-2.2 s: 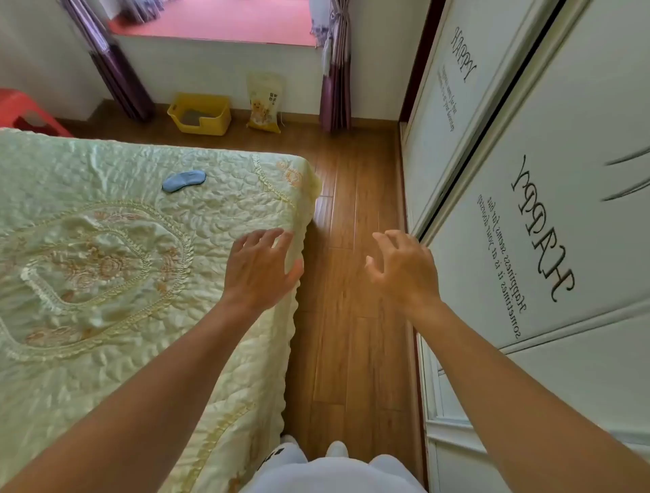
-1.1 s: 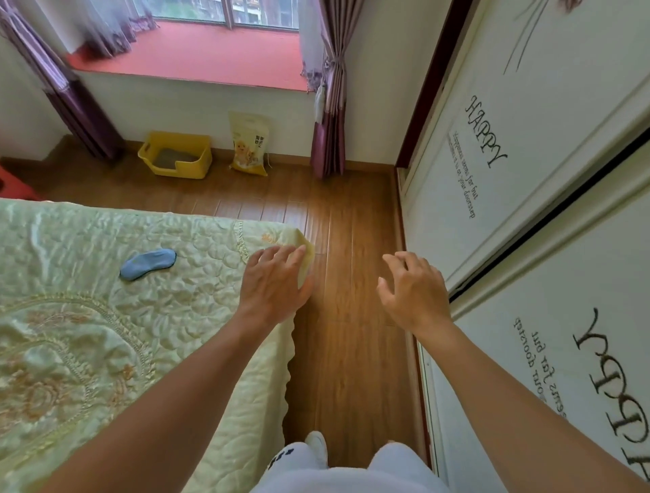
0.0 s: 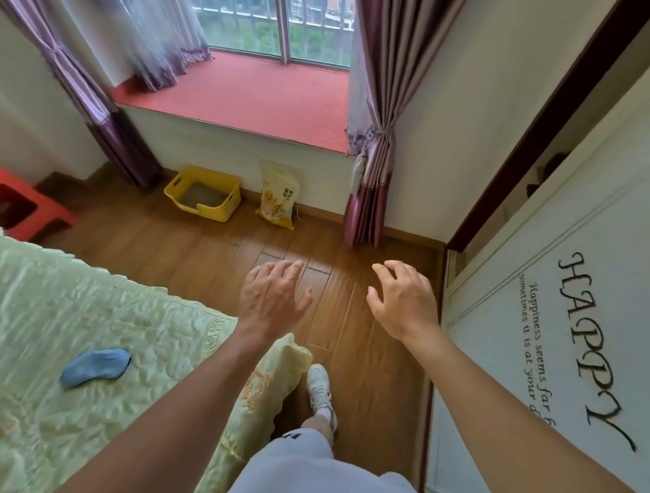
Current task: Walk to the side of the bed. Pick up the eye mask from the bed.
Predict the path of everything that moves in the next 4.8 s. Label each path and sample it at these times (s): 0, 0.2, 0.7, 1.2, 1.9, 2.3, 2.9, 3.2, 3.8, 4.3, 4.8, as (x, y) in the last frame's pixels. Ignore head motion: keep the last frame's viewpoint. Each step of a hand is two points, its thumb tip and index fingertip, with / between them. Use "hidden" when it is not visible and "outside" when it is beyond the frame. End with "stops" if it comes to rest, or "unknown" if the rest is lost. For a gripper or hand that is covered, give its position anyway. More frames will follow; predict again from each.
blue eye mask with black backing: (95, 366) (95, 366) (95, 366) (95, 366) (95, 366) (95, 366) (95, 366) (90, 373) outside outside outside
left hand: (309, 290)/(299, 263) (306, 241)/(296, 221) (235, 174)/(224, 170) (148, 160)/(130, 162) (54, 245)/(35, 265) (44, 319)/(27, 341) (118, 351)/(109, 369) (120, 359)/(110, 379) outside outside outside
right hand: (371, 290)/(378, 270) (353, 244)/(359, 228) (270, 162)/(271, 150) (177, 147)/(170, 141) (52, 224)/(32, 231) (32, 293)/(12, 305) (118, 355)/(96, 376) (114, 359)/(103, 374) outside outside outside

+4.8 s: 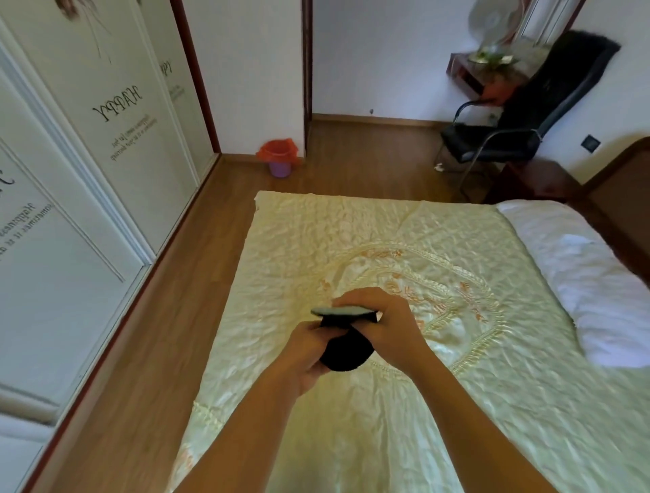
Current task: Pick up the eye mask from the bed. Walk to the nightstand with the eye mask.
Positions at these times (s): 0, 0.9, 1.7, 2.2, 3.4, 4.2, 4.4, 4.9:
blue eye mask with black backing: (345, 333) (317, 338) (184, 466) outside outside outside (29, 205) (93, 139)
left hand: (346, 330)/(351, 328) (323, 341)/(316, 327) (191, 469)/(182, 447) outside outside outside (23, 198)/(32, 201) (86, 130)/(94, 136)
right hand: (354, 321)/(335, 305) (350, 333)/(350, 325) (215, 451)/(210, 452) outside outside outside/(5, 235) (39, 201)/(46, 207) (96, 135)/(101, 141)

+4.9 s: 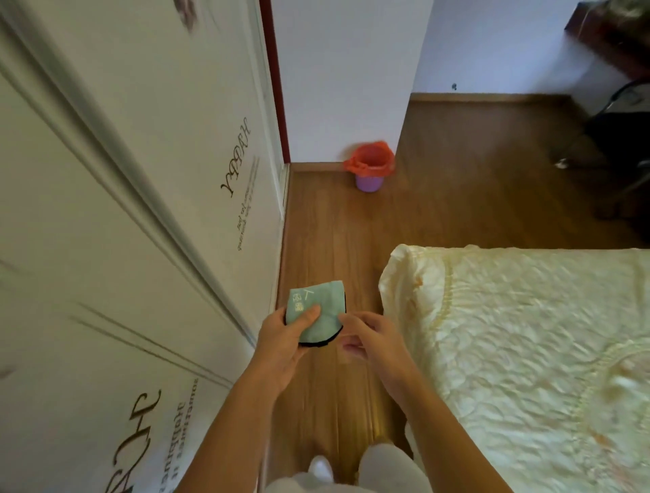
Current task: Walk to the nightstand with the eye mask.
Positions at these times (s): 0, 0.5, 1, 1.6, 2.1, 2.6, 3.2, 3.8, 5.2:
blue eye mask with black backing: (317, 312) (359, 139) (401, 62) (438, 15) (519, 18) outside outside outside outside
left hand: (319, 311)/(316, 303) (348, 182)/(344, 184) (387, 114)/(385, 115) (432, 64)/(432, 65) (506, 68)/(506, 70) (627, 68)/(626, 71) outside outside outside
right hand: (338, 318)/(337, 320) (362, 183)/(358, 190) (398, 115)/(393, 122) (437, 70)/(432, 76) (510, 74)/(504, 80) (637, 70)/(624, 81) outside outside outside

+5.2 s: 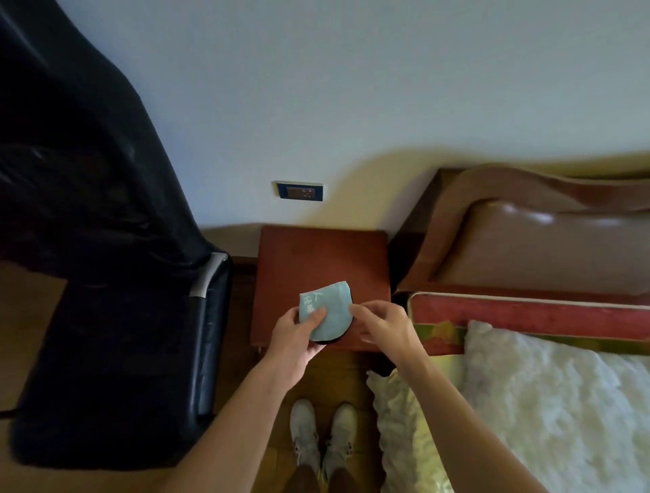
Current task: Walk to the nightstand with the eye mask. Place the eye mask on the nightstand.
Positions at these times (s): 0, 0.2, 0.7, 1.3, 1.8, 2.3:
blue eye mask with black backing: (326, 311) (328, 300) (323, 289) (324, 280) stops
left hand: (325, 313)/(320, 307) (326, 311)/(322, 306) (318, 293)/(315, 294) (325, 316)/(322, 301) (330, 313)/(325, 289) (321, 305)/(321, 277)
right hand: (350, 306)/(350, 313) (345, 304)/(348, 309) (349, 306)/(350, 302) (353, 328)/(356, 313) (352, 332)/(357, 313) (348, 312)/(350, 286)

